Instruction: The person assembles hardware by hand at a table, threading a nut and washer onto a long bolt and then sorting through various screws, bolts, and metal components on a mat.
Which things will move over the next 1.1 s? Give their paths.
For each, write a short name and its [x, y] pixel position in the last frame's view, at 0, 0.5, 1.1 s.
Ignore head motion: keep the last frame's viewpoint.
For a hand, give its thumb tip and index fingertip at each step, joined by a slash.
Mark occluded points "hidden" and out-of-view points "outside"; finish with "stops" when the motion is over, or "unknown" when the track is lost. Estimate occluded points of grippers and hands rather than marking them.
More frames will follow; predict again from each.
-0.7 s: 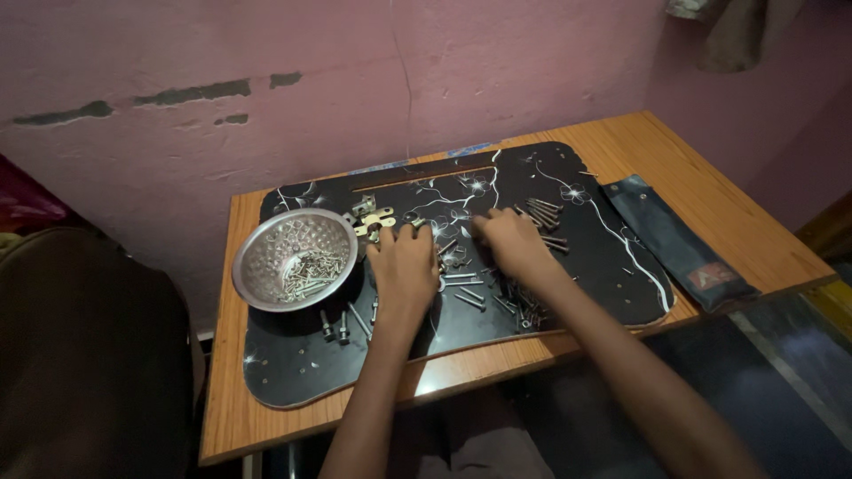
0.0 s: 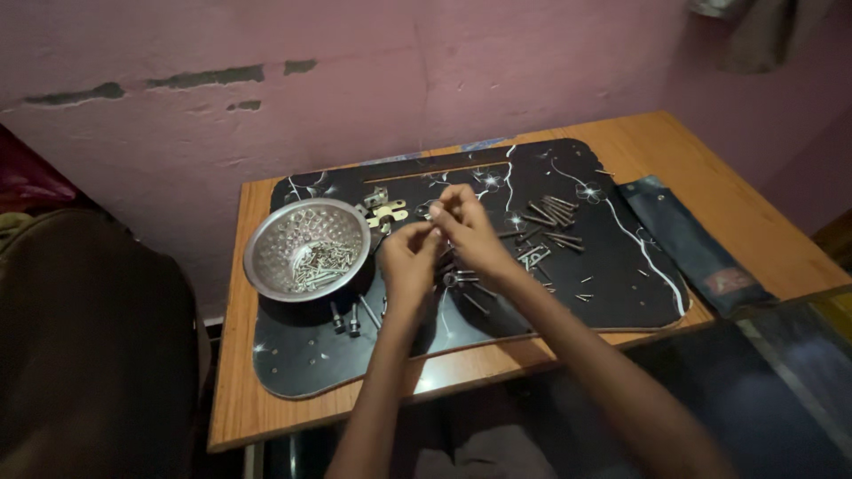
small metal fastener: [434, 222] [367, 229] hidden
left hand: [439, 229]/[438, 226] [371, 237]/[365, 235] [334, 272]/[315, 272]
right hand: [435, 211]/[441, 203] [407, 222]/[414, 209] [635, 155]/[639, 148]

